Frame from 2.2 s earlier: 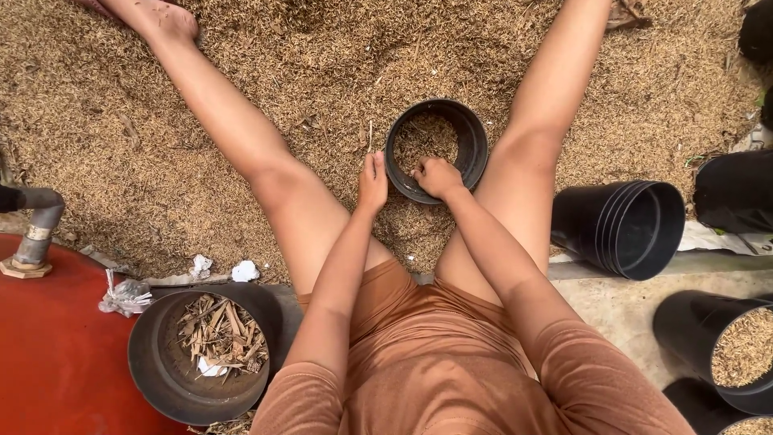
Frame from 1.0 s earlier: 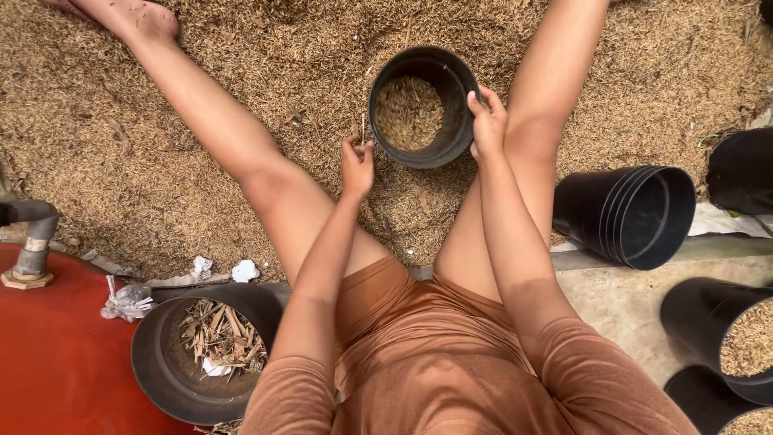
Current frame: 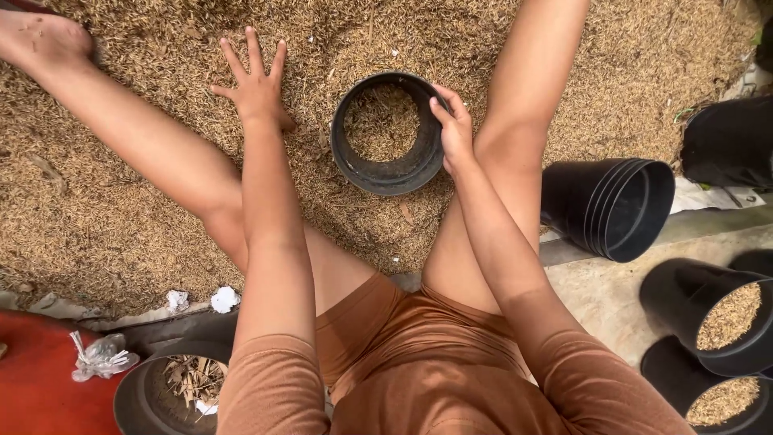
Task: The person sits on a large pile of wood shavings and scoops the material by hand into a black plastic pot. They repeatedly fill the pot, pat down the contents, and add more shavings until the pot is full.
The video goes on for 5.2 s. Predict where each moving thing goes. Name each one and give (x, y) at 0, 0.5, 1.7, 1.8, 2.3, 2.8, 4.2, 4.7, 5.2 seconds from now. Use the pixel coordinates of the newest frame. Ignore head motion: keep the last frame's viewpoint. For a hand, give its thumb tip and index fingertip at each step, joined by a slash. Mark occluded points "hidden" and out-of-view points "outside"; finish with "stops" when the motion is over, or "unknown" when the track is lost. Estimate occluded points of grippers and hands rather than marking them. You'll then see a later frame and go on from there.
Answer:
handful of wood shavings: hidden hidden (368, 112) (369, 112) (394, 128) hidden hidden hidden hidden
left hand: (289, 125)/(283, 40) (289, 123)/(299, 86) (400, 119)/(354, 86) (402, 117)/(354, 86) (418, 137)/(387, 108) (402, 123)/(392, 105) (402, 163)/(393, 140) (402, 156)/(393, 133) (403, 139)/(391, 96)

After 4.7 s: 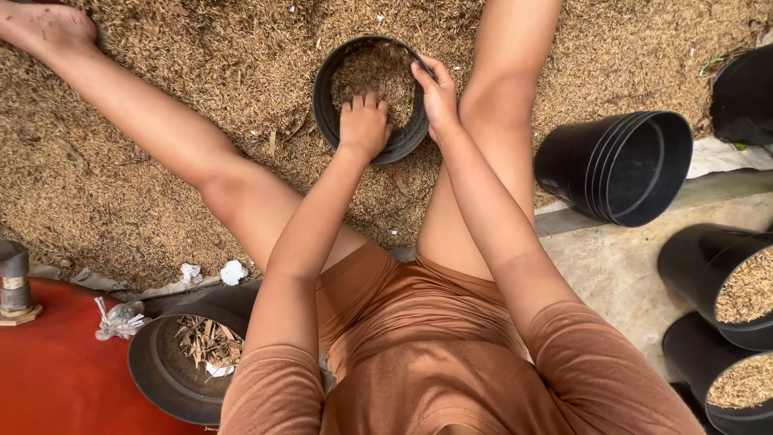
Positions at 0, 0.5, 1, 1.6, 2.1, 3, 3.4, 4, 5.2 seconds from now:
left hand: (389, 127)/(379, 104) (387, 109)/(371, 65) (402, 127)/(398, 80) (399, 117)/(362, 73) (346, 98)/(351, 87) (278, 114)/(273, 100) (273, 105)/(264, 91) (299, 104)/(282, 74) (268, 40)/outside
right hand: (416, 70)/(411, 60) (416, 69)/(410, 63) (439, 62)/(412, 55) (448, 58)/(414, 56) (445, 57)/(416, 59) (429, 66)/(417, 73) (426, 61)/(414, 76) (427, 68)/(408, 78) (425, 62)/(409, 78)

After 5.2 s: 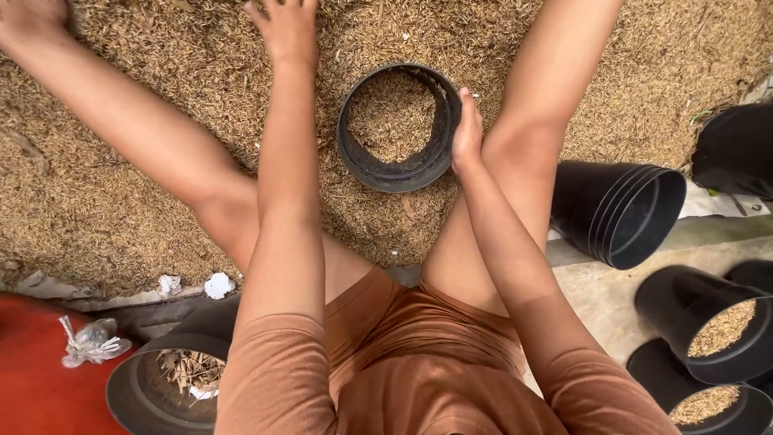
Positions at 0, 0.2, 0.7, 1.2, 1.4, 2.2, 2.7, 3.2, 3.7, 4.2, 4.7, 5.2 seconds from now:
handful of wood shavings: hidden hidden hidden hidden hidden (319, 114) (404, 121) hidden hidden hidden hidden hidden
left hand: (283, 36)/outside (314, 47)/outside (318, 99)/(294, 26) (325, 136)/(306, 75) (329, 135)/(312, 101) (347, 108)/(301, 82) (380, 97)/(364, 65) (424, 126)/(418, 89) (423, 158)/(432, 132) (412, 153)/(421, 136) (423, 143)/(425, 140) (432, 137)/(443, 131)
right hand: (468, 92)/(443, 103) (466, 91)/(443, 104) (468, 91)/(441, 103) (469, 92)/(443, 103) (466, 87)/(449, 97) (478, 87)/(454, 99) (484, 86)/(454, 94) (482, 87)/(453, 96) stops

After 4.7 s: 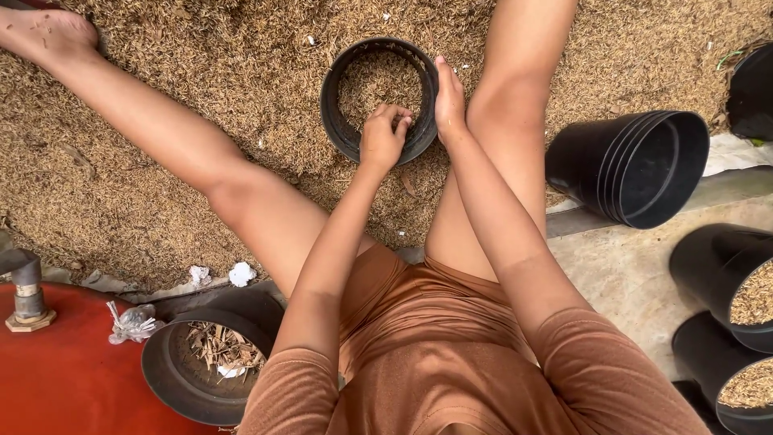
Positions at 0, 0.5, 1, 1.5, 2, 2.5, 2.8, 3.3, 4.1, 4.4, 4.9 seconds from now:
left hand: (404, 122)/(407, 119) (398, 109)/(409, 102) (361, 106)/(367, 96) (354, 112)/(344, 85) (369, 119)/(354, 94) (395, 114)/(377, 90) (392, 123)/(369, 75) (373, 124)/(375, 109) (385, 105)/(369, 90) (371, 108)/(363, 84) (374, 111)/(377, 98)

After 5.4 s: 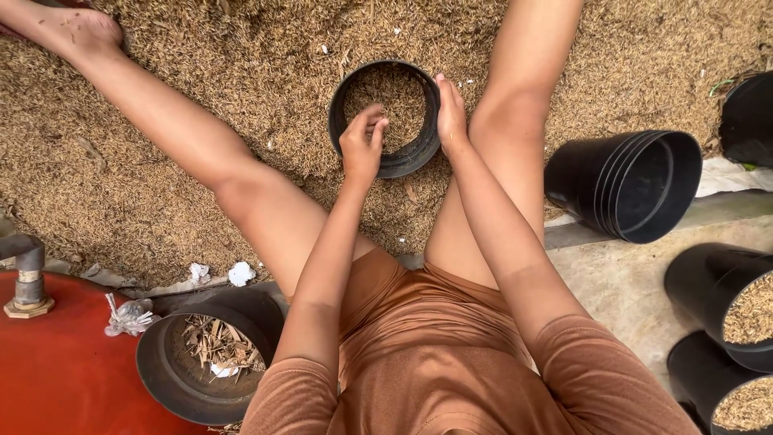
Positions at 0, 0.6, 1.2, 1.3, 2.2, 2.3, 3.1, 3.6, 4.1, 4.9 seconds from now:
black plastic pot: (385, 118) (382, 124) (370, 139) (373, 142) (374, 128) (374, 128) (374, 128) (365, 129) (370, 118) (372, 104)
left hand: (382, 122)/(380, 108) (375, 131)/(377, 128) (368, 145)/(365, 137) (357, 147)/(356, 133) (352, 145)/(353, 134) (351, 147)/(345, 131) (380, 163)/(377, 153) (372, 187)/(363, 171) (354, 163)/(324, 157) (362, 165)/(332, 159)
right hand: (444, 76)/(426, 94) (426, 74)/(406, 82) (398, 137)/(388, 108) (404, 151)/(401, 112) (368, 143)/(356, 126) (371, 140)/(362, 130) (391, 153)/(390, 131) (402, 168)/(415, 120) (407, 167)/(425, 116) (415, 184)/(421, 146)

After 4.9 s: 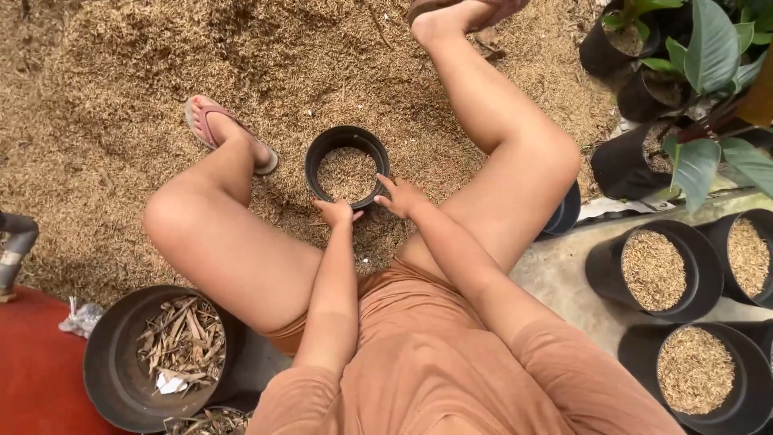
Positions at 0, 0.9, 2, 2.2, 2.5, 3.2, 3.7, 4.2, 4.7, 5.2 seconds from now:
black plastic pot: (347, 168) (315, 69) (269, 35) (267, 33) (260, 36) (280, 23) (371, 37) (376, 75) (371, 66) (382, 65)
handful of wood shavings: hidden hidden hidden hidden hidden (358, 84) outside (352, 37) hidden hidden
left hand: (338, 200)/(315, 199) (320, 104)/(306, 110) (272, 32)/(252, 53) (269, 33)/(240, 49) (262, 34)/(241, 50) (279, 26)/(248, 41) (349, 51)/(319, 44) (345, 89)/(322, 78) (341, 88)/(314, 79) (347, 84)/(322, 73)
right hand: (376, 196)/(380, 175) (431, 89)/(402, 73) (376, 46)/(371, 28) (345, 24)/(343, 4) (325, 70)/(327, 42) (351, 94)/(351, 78) outside (348, 11)/outside (354, 84)/(342, 78) (343, 54)/(333, 45)

